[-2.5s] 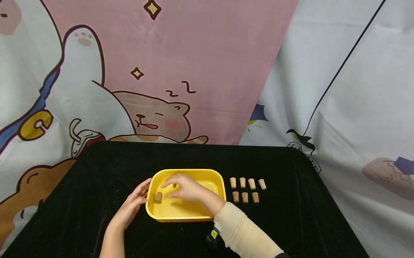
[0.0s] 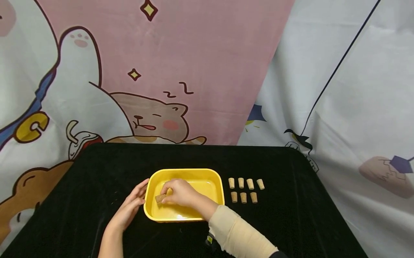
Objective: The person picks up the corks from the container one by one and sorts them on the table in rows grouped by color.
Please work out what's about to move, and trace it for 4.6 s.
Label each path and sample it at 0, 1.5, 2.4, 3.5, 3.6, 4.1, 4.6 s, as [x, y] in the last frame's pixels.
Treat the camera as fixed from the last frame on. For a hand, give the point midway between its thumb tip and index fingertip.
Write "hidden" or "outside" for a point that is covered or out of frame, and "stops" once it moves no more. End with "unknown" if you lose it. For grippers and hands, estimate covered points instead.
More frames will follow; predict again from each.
brown cork: [160, 199] [190, 178] [235, 184] [268, 194] [267, 195] stops
right hand: [165, 200] [195, 182] [241, 189] [273, 199] stops

